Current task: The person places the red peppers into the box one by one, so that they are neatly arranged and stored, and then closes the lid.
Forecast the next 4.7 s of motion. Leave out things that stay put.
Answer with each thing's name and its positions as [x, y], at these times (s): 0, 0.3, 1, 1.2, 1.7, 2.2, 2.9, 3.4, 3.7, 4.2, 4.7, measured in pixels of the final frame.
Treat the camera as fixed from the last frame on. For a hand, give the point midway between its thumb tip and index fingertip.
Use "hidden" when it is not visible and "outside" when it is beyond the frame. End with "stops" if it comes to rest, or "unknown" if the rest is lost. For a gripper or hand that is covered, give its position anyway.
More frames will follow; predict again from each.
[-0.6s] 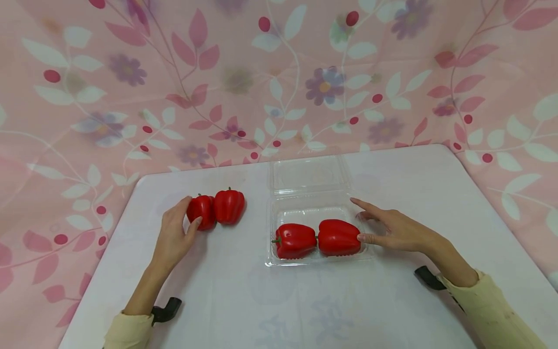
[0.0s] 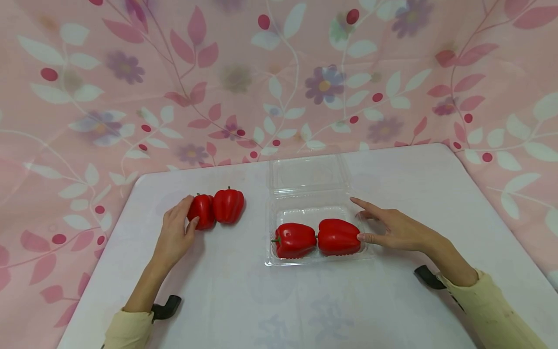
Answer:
red bell pepper: [201, 211] [201, 210] [198, 209] [198, 209] [196, 210] [195, 213] [186, 212] [195, 207] [204, 206] [224, 204] [247, 205]
left hand: [192, 210] [192, 211] [186, 215] [186, 216] [185, 214] [185, 216] [175, 216] [184, 213] [194, 212] [214, 208] [236, 207]

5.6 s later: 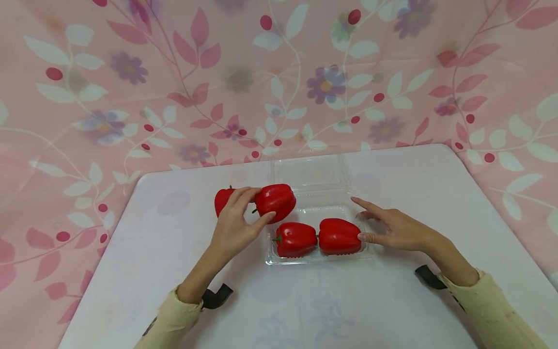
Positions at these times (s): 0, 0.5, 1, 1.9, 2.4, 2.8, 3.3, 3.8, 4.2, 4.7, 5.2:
red bell pepper: [275, 203] [290, 201] [302, 201] [317, 204] [322, 203] [324, 203] [326, 202] [328, 203] [329, 203] [331, 203] [333, 207]
left hand: [266, 204] [282, 203] [293, 203] [310, 204] [315, 202] [318, 203] [320, 202] [323, 203] [324, 203] [324, 202] [329, 206]

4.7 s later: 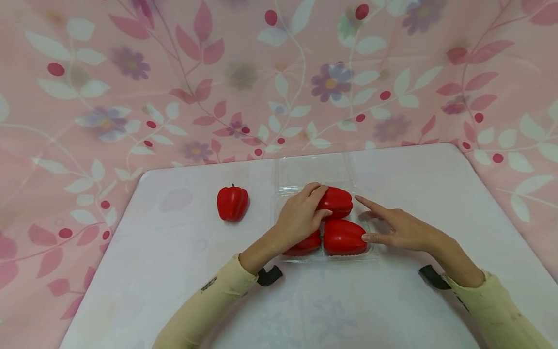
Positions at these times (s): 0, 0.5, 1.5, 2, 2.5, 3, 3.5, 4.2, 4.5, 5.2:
left hand: [329, 202] [333, 206] [314, 203] [300, 207] [285, 204] [274, 202] [263, 202] [242, 200] [237, 199] [227, 197]

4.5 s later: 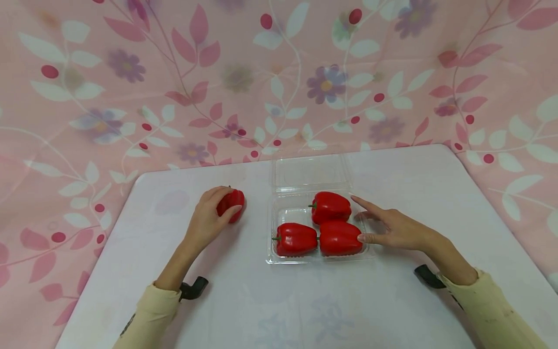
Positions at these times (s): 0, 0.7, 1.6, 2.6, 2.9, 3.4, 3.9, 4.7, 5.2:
red bell pepper: [231, 206] [230, 206] [230, 208] [236, 208] [237, 208] [236, 210] [237, 207] [250, 199] [265, 200]
left hand: [233, 200] [224, 199] [225, 200] [227, 208] [226, 209] [227, 211] [229, 207] [242, 201] [255, 202]

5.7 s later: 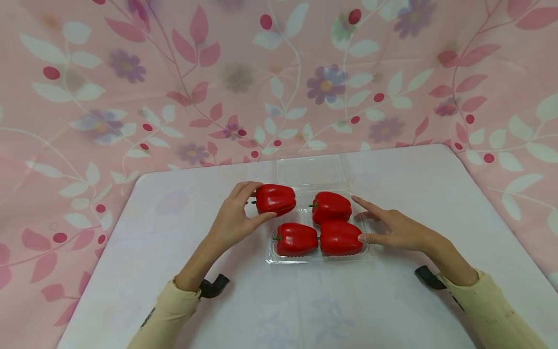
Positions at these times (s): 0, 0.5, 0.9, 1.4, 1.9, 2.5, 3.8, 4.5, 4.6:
red bell pepper: [276, 200] [285, 201] [290, 204] stops
left hand: [267, 202] [277, 204] [283, 205] [285, 205] [289, 207] [288, 207] [285, 205] [267, 185] [266, 183]

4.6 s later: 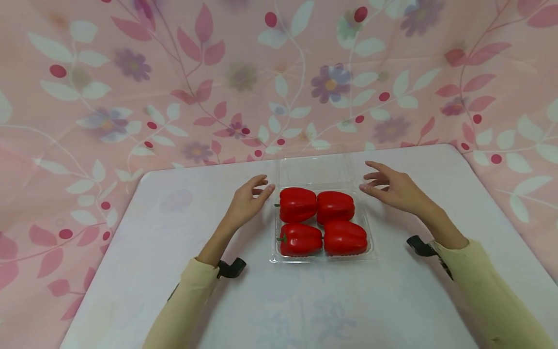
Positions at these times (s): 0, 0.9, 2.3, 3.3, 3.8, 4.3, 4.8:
clear plastic box with hinged lid: [319, 207] [319, 207] [319, 199] [321, 216] [322, 219] [323, 224] [323, 226]
left hand: [269, 182] [271, 179] [270, 176] [267, 200] [267, 207] [266, 223] [269, 239]
right hand: [363, 177] [357, 171] [360, 173] [368, 197] [370, 207] [374, 217] [372, 228]

